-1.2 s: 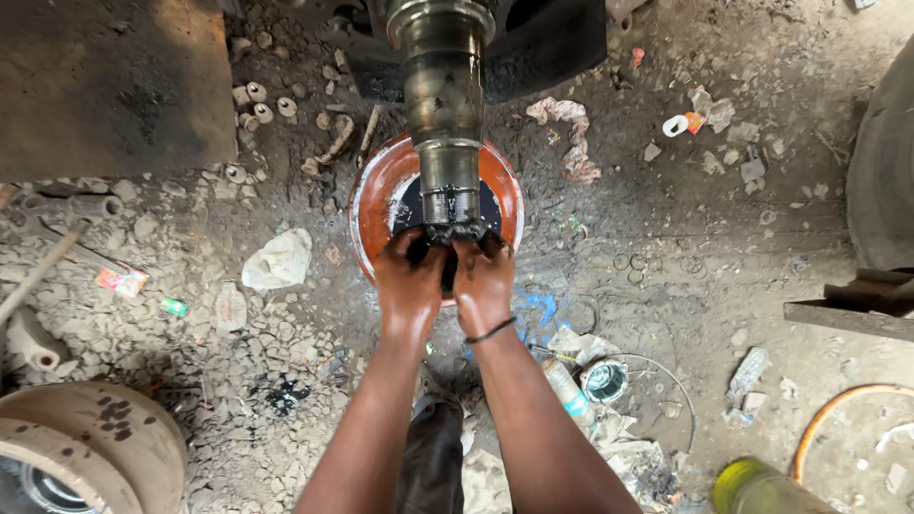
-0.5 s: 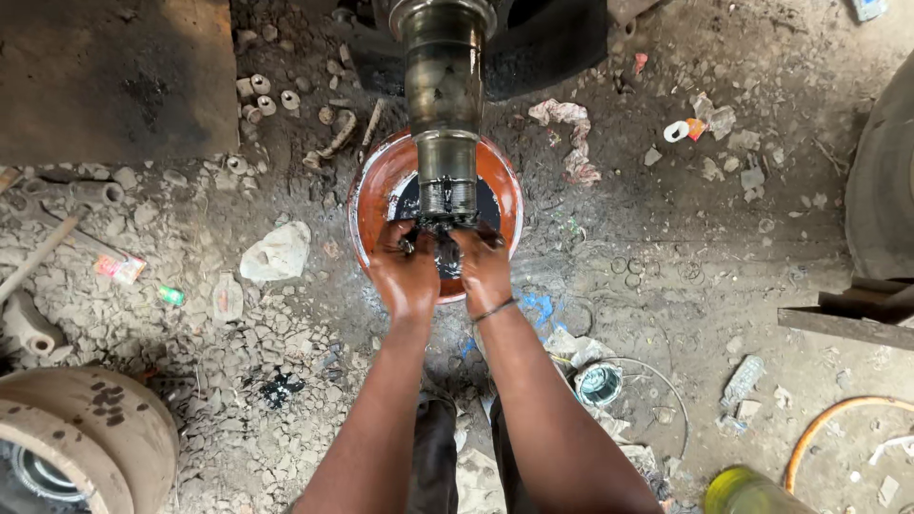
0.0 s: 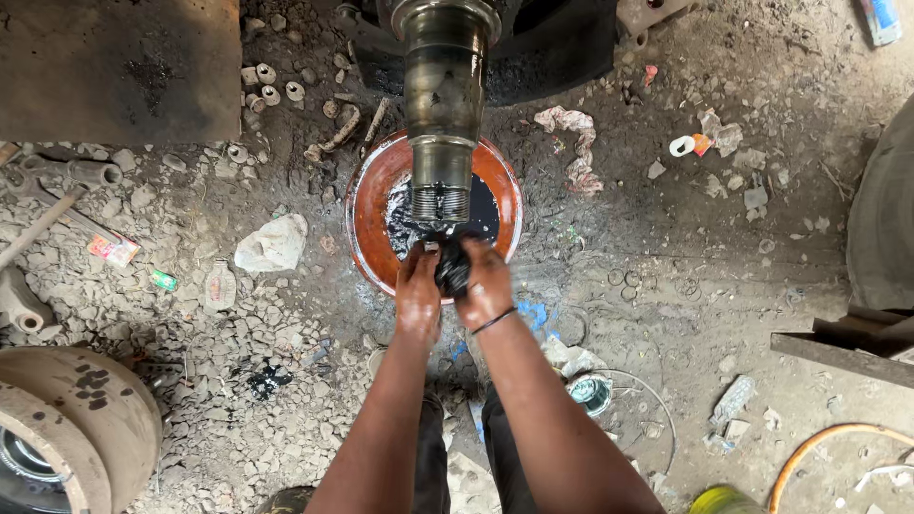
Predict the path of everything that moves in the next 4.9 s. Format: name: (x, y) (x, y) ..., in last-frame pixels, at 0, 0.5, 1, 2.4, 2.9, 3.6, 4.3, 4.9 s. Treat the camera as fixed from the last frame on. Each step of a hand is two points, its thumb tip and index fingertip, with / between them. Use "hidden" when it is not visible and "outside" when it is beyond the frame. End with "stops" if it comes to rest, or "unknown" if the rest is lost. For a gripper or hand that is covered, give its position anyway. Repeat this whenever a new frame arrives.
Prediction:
black oil-soaked rag: (451, 264) (463, 265) (447, 236) (431, 236) (423, 181) (399, 7) (498, 2) (506, 32)
left hand: (435, 250)/(430, 236) (446, 255)/(450, 251) (439, 251)/(433, 247) (401, 225)/(408, 215) (433, 229)/(440, 222) (458, 115)/(407, 65) (477, 120)/(394, 78) (474, 115)/(390, 74)
right hand: (466, 238)/(457, 234) (477, 262)/(481, 251) (471, 248)/(456, 236) (427, 241)/(416, 233) (451, 223)/(448, 205) (432, 9)/outside (511, 13)/(522, 3) (510, 30)/(523, 21)

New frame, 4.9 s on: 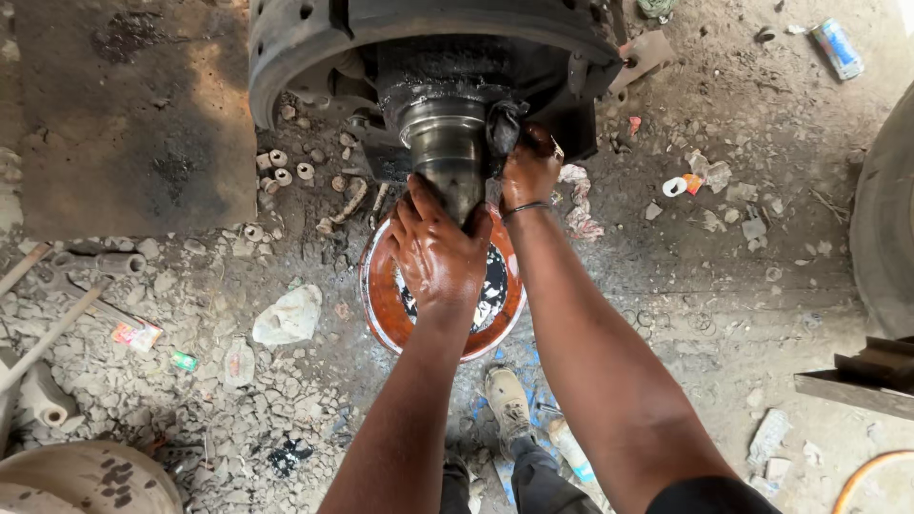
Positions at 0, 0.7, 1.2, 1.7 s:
black oil-soaked rag: (503, 130) (496, 112) (459, 107) (482, 163)
left hand: (482, 211)/(405, 182) (480, 211)/(402, 181) (459, 212)/(402, 177) (476, 213)/(402, 181)
right hand: (506, 129)/(517, 120) (491, 135)/(498, 127) (459, 148)/(472, 112) (489, 151)/(492, 143)

